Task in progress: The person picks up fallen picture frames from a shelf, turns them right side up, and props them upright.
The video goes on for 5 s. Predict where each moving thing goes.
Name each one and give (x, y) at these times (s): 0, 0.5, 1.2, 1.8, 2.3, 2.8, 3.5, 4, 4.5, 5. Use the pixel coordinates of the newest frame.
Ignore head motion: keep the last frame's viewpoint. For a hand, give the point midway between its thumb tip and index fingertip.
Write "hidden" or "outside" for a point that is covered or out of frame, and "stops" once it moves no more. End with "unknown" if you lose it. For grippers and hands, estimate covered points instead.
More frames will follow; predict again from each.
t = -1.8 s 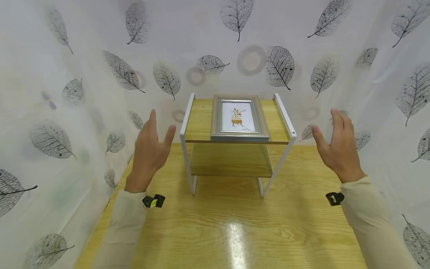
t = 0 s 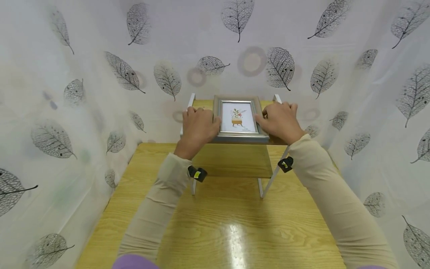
silver picture frame with plant print: (239, 118) (238, 118) (240, 110) (240, 98) (241, 92) stops
left hand: (214, 123) (212, 122) (213, 116) (218, 103) (216, 98) (215, 98) (216, 99) stops
right hand: (261, 120) (265, 119) (263, 111) (264, 98) (266, 93) (268, 92) (269, 93) (273, 77) (235, 44) (214, 57)

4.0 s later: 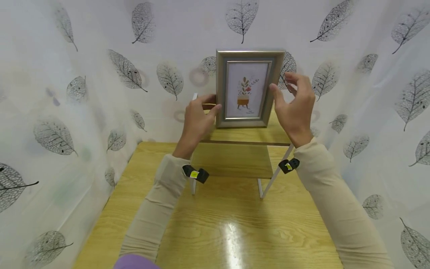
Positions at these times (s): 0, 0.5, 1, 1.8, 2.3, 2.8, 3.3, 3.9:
left hand: (219, 100) (220, 101) (220, 102) (222, 106) (226, 109) (233, 111) (240, 113) (246, 114)
right hand: (278, 78) (242, 45) (220, 57) (220, 61) (225, 62) (231, 63) (236, 65) (242, 66)

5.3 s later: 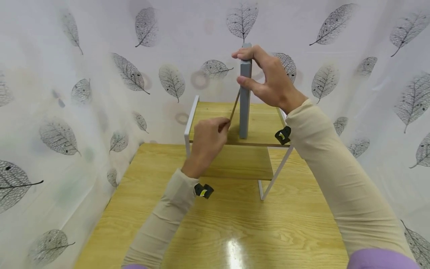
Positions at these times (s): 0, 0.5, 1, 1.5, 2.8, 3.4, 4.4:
left hand: (230, 124) (221, 121) (216, 119) (214, 119) (223, 119) (240, 119) (236, 115)
right hand: (238, 69) (234, 70) (229, 70) (224, 71) (217, 72) (218, 70) (233, 52)

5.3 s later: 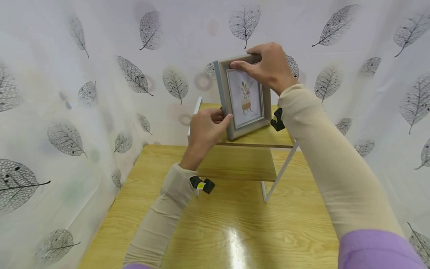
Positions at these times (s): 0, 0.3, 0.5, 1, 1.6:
right hand: (239, 59) (243, 60) (246, 61) (250, 63) (251, 63)

